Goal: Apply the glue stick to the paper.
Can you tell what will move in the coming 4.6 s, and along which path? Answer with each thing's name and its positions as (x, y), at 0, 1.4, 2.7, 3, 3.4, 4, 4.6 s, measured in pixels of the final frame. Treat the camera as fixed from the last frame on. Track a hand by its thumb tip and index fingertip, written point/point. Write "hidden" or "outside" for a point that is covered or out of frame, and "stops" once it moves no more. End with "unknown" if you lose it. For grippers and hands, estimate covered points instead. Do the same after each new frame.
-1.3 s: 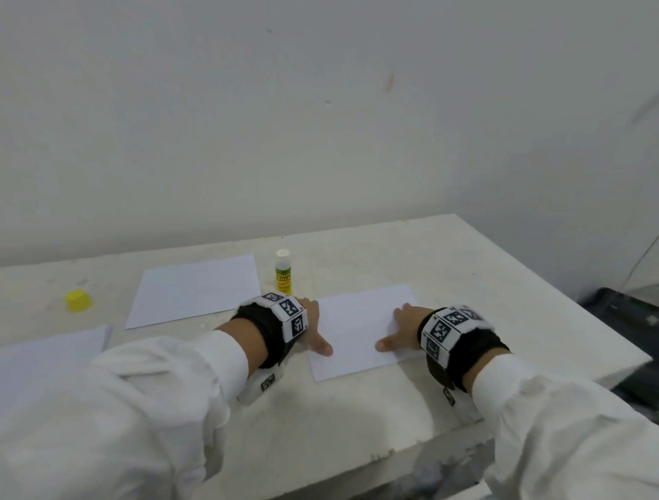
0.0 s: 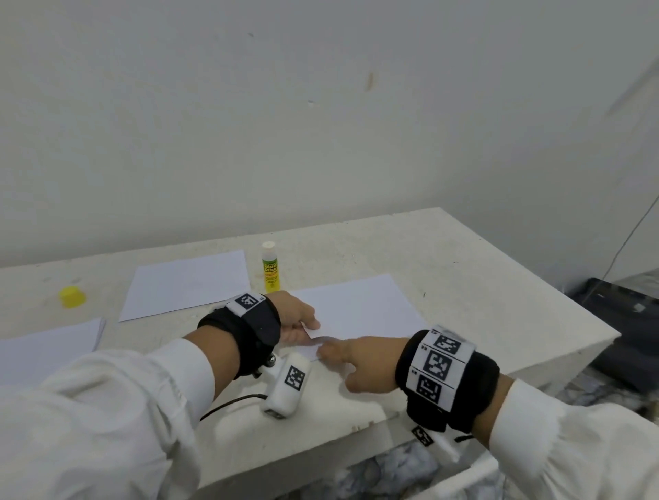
yellow glue stick: (271, 268) (238, 259) (234, 285) (113, 329) (92, 373) (239, 350) (245, 292)
white paper sheet: (355, 312) (214, 362) (225, 362) stops
left hand: (312, 336)/(318, 324) (128, 411)/(138, 361) (128, 417)/(125, 367) (112, 431)/(131, 346) (104, 430)/(130, 358) (107, 438)/(115, 367) (200, 375)/(212, 311)
right hand: (348, 377)/(326, 351) (231, 268)/(240, 270) (229, 290)/(240, 287) (106, 329)/(128, 324) (89, 375)/(110, 370) (230, 357)/(247, 349) (242, 292)/(256, 290)

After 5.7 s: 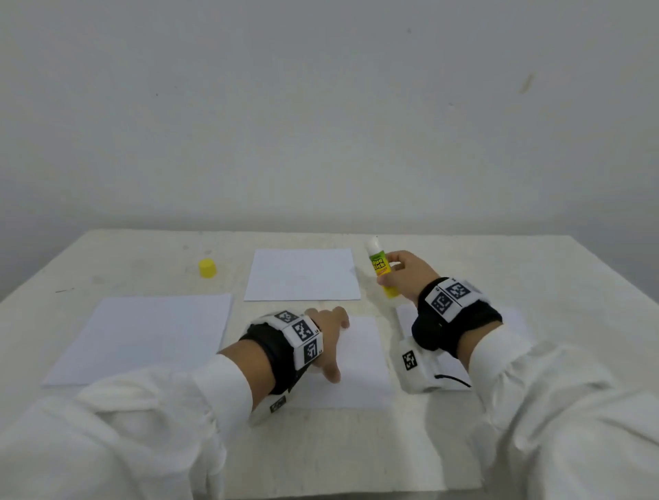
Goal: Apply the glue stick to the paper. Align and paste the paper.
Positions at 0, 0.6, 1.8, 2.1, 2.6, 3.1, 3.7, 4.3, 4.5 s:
white paper sheet: (147, 337) (147, 337) (156, 335) (154, 334) (147, 330) (145, 323) (217, 312) (306, 350) (309, 352)
left hand: (338, 376)/(342, 322) (336, 373)/(338, 325) (104, 366)/(96, 340) (107, 363)/(107, 324) (90, 362)/(91, 330) (83, 352)/(92, 340) (144, 342)/(153, 332) (243, 380)/(249, 365) (249, 383)/(255, 368)
right hand: (377, 281)/(380, 263) (378, 295)/(402, 272) (183, 346)/(214, 319) (191, 338)/(205, 333) (177, 346)/(192, 335) (177, 346)/(197, 344) (270, 340)/(277, 323) (357, 379)/(375, 370) (361, 385)/(375, 371)

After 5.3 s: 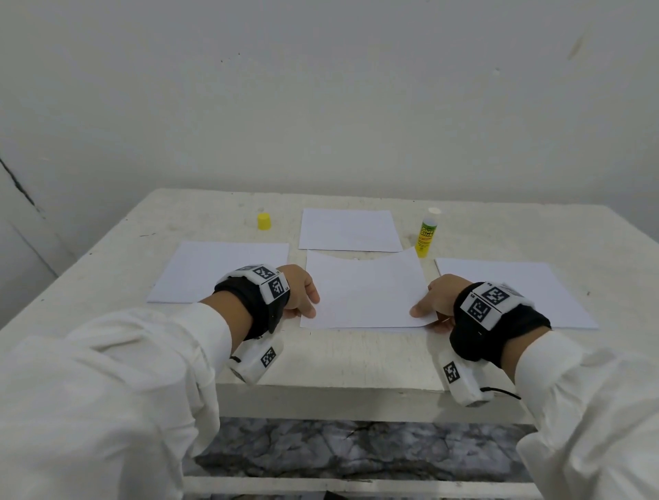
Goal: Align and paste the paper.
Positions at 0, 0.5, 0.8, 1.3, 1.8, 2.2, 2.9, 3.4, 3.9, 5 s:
white paper sheet: (364, 292) (366, 293) (366, 292) (366, 293) (366, 293) (352, 297) (367, 300) (367, 300) (367, 300) (362, 294)
left hand: (314, 315)/(316, 302) (312, 315)/(316, 303) (312, 316)/(316, 305) (311, 315)/(316, 305) (313, 315)/(316, 304) (313, 316)/(314, 281) (328, 323)/(321, 265) (356, 330)/(347, 261) (315, 331)/(317, 261) (309, 293)/(327, 278)
right hand: (412, 318)/(421, 309) (421, 316)/(432, 314) (421, 315)/(434, 315) (421, 322)/(435, 314) (423, 324)/(437, 314) (375, 329)/(383, 303) (406, 325)/(406, 265) (404, 328)/(406, 267) (330, 334)/(325, 280) (411, 326)/(406, 285)

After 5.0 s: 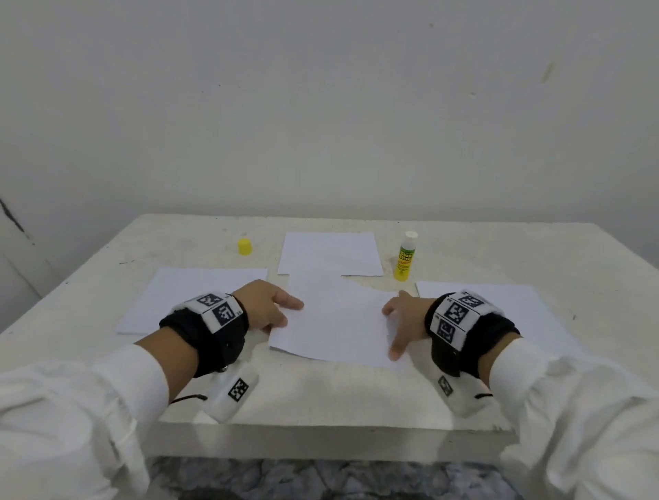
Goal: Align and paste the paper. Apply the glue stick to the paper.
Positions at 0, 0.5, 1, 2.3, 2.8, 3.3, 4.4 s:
white paper sheet: (338, 322) (325, 250) (326, 254) stops
white paper sheet: (505, 314) (505, 314) (505, 314) (483, 318) (484, 315) (489, 316) (518, 309)
left hand: (283, 321)/(302, 305) (280, 258)/(287, 246) (286, 262)/(291, 255) (457, 325)/(434, 278) (443, 295)/(425, 253) (435, 280)/(433, 279) (450, 323)/(450, 311)
right hand: (387, 355)/(386, 310) (369, 254)/(369, 254) (369, 264)/(381, 244) (492, 340)/(527, 334) (488, 341)/(522, 335) (479, 342)/(513, 333) (498, 372)/(489, 339)

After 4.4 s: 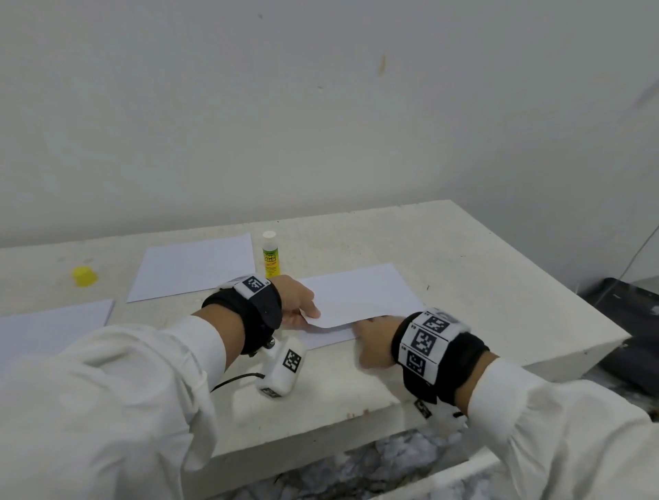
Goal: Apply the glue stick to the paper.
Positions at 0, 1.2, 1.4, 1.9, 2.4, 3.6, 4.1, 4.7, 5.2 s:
yellow glue stick: (271, 257) (269, 244) (221, 250) (127, 290) (228, 279) (107, 363) (245, 332) (248, 277) (258, 325)
white paper sheet: (352, 296) (204, 344) (222, 339) stops
left hand: (314, 319)/(317, 306) (143, 376)/(153, 330) (145, 375)/(156, 333) (135, 385)/(149, 346) (129, 386)/(141, 342) (127, 404)/(142, 315) (125, 407)/(129, 330) (231, 349)/(229, 308) (229, 348)/(225, 310)
right hand: (361, 356)/(357, 325) (259, 256)/(268, 257) (217, 263)/(227, 259) (114, 288)/(136, 283) (222, 278)/(235, 274) (98, 365)/(111, 359) (236, 335)/(251, 329) (239, 275)/(253, 271) (245, 328)/(261, 322)

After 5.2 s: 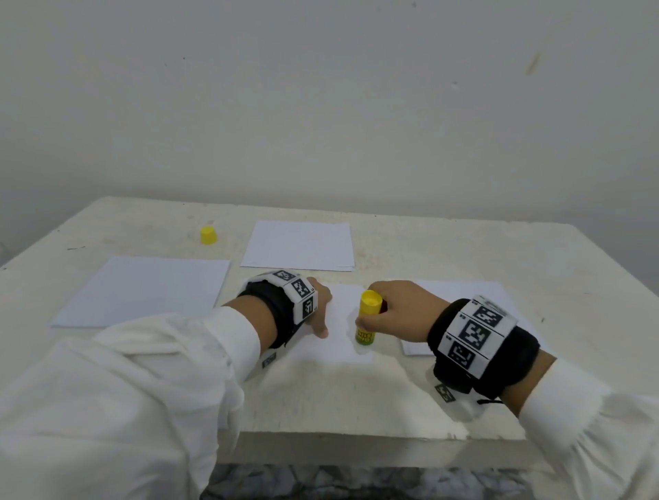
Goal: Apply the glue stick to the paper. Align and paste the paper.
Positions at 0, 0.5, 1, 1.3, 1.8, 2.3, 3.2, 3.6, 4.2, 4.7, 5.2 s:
yellow glue stick: (368, 318) (372, 243) (381, 252) stops
white paper sheet: (146, 292) (146, 292) (146, 292) (146, 292) (146, 292) (154, 291) (119, 280) (125, 268) (277, 299) (295, 314) (294, 315)
left hand: (326, 331)/(323, 293) (325, 337)/(322, 300) (323, 341)/(323, 302) (322, 344)/(320, 302) (199, 299)/(192, 264) (106, 322)/(108, 289) (93, 294)/(100, 275) (72, 274)/(84, 256) (227, 322)/(238, 310) (237, 340)/(239, 329) (240, 343)/(238, 331)
right hand: (355, 317)/(370, 315) (371, 253)/(366, 246) (379, 261)/(388, 255) (383, 263)/(394, 256) (254, 290)/(269, 291) (192, 311)/(232, 269) (145, 299)/(158, 296) (155, 285)/(184, 297) (331, 316)/(344, 315) (357, 337)/(360, 329) (354, 335)/(362, 330)

